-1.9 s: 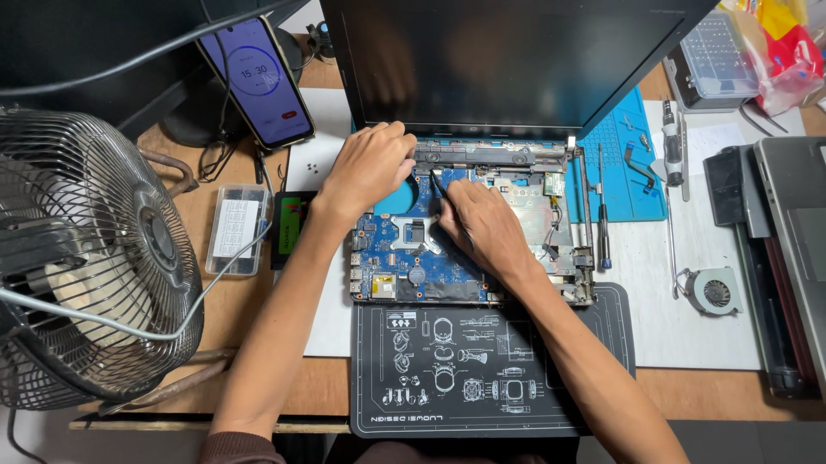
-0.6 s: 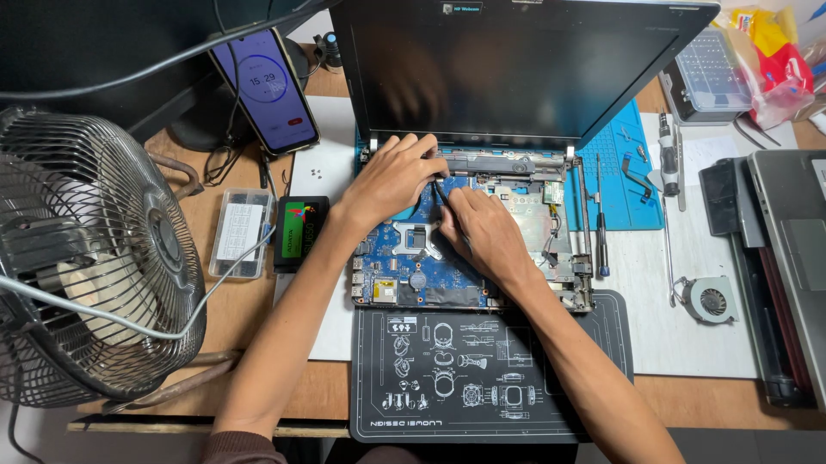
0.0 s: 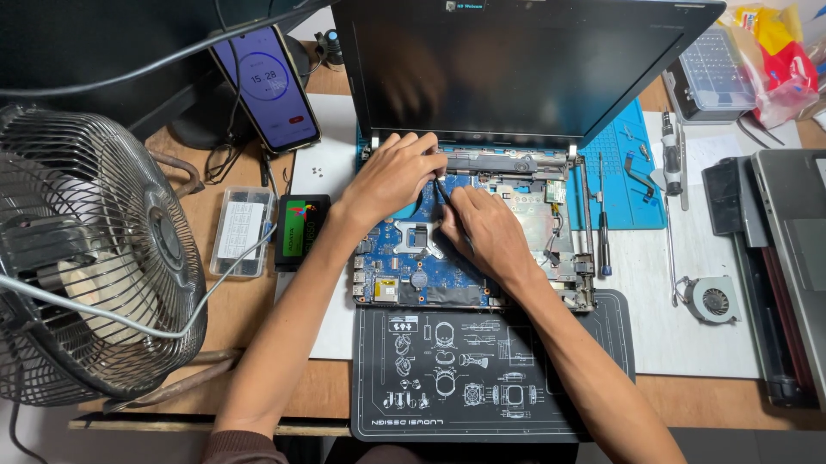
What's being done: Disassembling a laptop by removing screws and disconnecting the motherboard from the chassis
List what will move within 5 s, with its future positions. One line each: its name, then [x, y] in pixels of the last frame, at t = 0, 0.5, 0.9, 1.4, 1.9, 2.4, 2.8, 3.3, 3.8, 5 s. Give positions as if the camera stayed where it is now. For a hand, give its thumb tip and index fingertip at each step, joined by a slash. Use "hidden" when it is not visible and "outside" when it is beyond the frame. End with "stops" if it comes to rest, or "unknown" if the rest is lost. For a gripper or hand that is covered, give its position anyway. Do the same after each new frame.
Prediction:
black flat pry tool: [456, 218] [455, 216] [456, 217] [456, 216] [457, 216] [457, 216] [456, 215] [476, 209] stops
left hand: [432, 174]/[434, 178] [428, 168]/[434, 176] [424, 168]/[430, 172] [424, 157]/[427, 162] [435, 179]/[430, 162] [428, 163]/[437, 161] [433, 168]/[430, 172] [442, 170]/[433, 172] [443, 173]/[435, 170] [439, 168]/[432, 165]
right hand: [446, 210]/[455, 214] [446, 209]/[457, 213] [447, 209]/[458, 212] [447, 209]/[457, 213] [448, 207]/[458, 214] [448, 206]/[459, 214] [449, 210]/[462, 222] [469, 196]/[480, 219] stops

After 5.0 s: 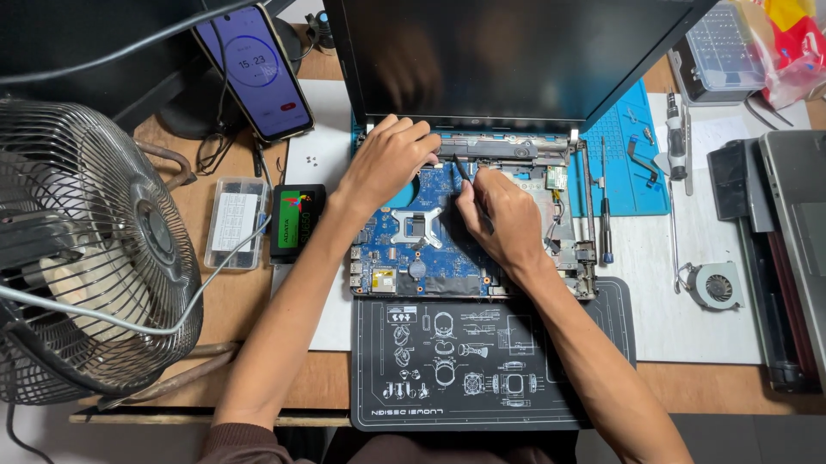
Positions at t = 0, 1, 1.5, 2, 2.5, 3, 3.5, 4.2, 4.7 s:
left hand: [436, 156]/[429, 153] [433, 158]/[427, 151] [434, 155]/[424, 158] [431, 154]/[425, 161] [433, 152]/[425, 159] [433, 156]/[427, 158] [436, 154]/[429, 156] [436, 149]/[428, 161] [423, 134]/[416, 140]
right hand: [467, 184]/[479, 202] [454, 196]/[467, 204] [453, 198]/[463, 204] [452, 199]/[462, 202] [453, 195]/[466, 202] [457, 194]/[468, 203] [456, 194]/[468, 204] [467, 189]/[476, 203] [469, 188]/[477, 203]

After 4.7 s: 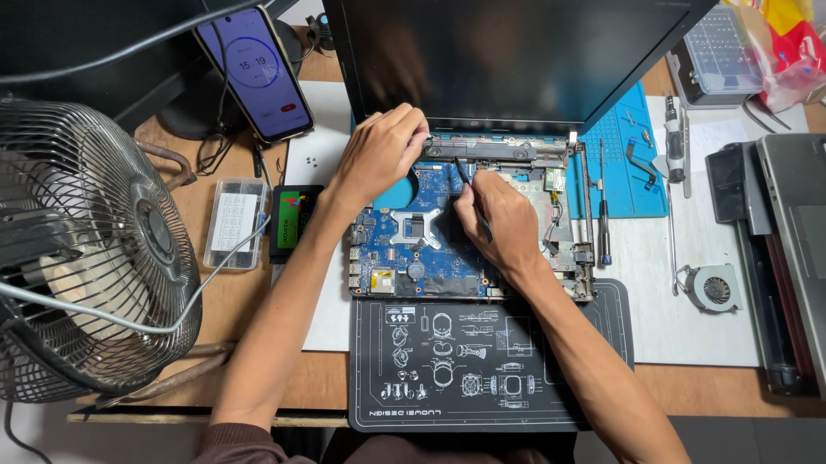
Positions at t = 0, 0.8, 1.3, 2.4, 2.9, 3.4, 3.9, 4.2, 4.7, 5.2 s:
left hand: [423, 134]/[416, 141] [419, 135]/[420, 138] [406, 132]/[410, 137] [412, 103]/[420, 114] [392, 100]/[388, 120] [363, 152]/[359, 156] [362, 147]/[362, 150] [362, 150]/[363, 150] [362, 155]/[362, 154] [358, 152]/[356, 153]

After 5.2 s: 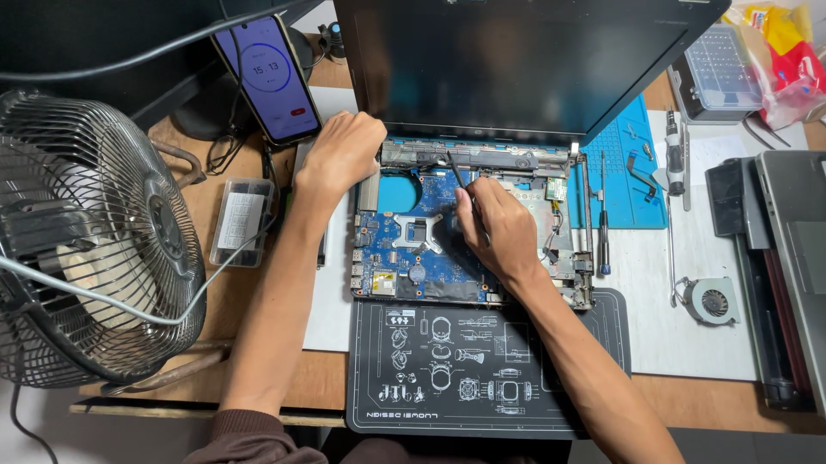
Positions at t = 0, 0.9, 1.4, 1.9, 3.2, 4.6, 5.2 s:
black display cable with connector: [426, 166] [426, 166] [416, 160] [401, 142] [409, 131] [420, 136] [420, 154]
left hand: [362, 157]/[360, 158] [367, 152]/[360, 162] [401, 175]/[396, 170] [387, 159]/[378, 160] [379, 157]/[389, 143] [390, 151]/[381, 157] [394, 135]/[392, 139]

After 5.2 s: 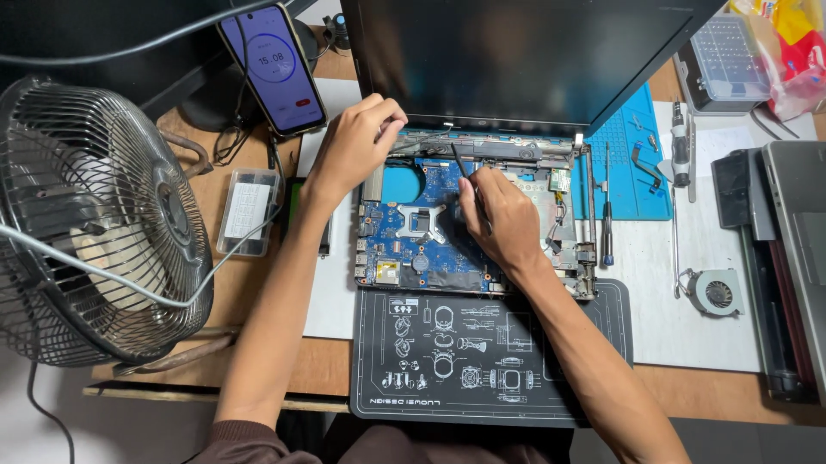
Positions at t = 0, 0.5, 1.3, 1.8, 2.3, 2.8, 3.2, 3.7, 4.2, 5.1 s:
black flat pry tool: [472, 189] [474, 192] [474, 191] [474, 191] [472, 191] [474, 190] [472, 192] [472, 191] [473, 192] [501, 175]
left hand: [401, 125]/[398, 129] [370, 154]/[374, 142] [370, 149]/[372, 150] [378, 151]/[382, 144] [376, 149]/[384, 139] [399, 169]/[400, 166] [400, 172]/[407, 169] [409, 181]/[412, 179] [411, 182]/[413, 177] [420, 189]/[418, 189]
right hand: [461, 185]/[471, 193] [462, 184]/[472, 195] [462, 184]/[471, 194] [460, 184]/[470, 194] [462, 184]/[470, 196] [461, 185]/[471, 194] [461, 186]/[470, 196] [460, 186]/[469, 194] [459, 186]/[469, 195] [485, 169]/[474, 156]

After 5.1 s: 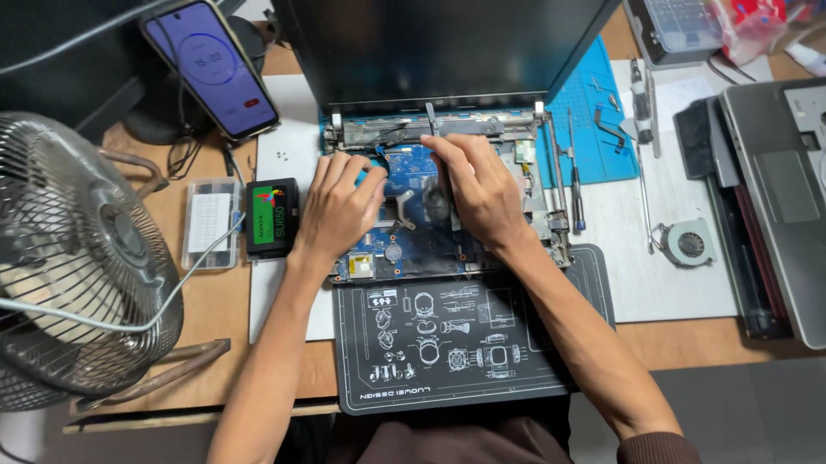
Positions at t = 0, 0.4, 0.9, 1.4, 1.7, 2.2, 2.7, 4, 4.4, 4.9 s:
black flat pry tool: [439, 152] [652, 122] [600, 139] [573, 157] stops
left hand: [380, 178]/[379, 179] [387, 185]/[381, 180] [381, 183]/[374, 182] [338, 156]/[347, 160] [344, 164]/[351, 165] [380, 184]/[370, 197] [380, 185]/[371, 197] stops
right hand: [440, 149]/[426, 137] [656, 129]/[655, 95] [600, 145]/[608, 122] [586, 150]/[595, 129] [592, 135]/[586, 123] [457, 181]/[465, 186] [462, 187]/[453, 185] [466, 187]/[452, 183] [465, 189]/[451, 182] [457, 196]/[451, 181]

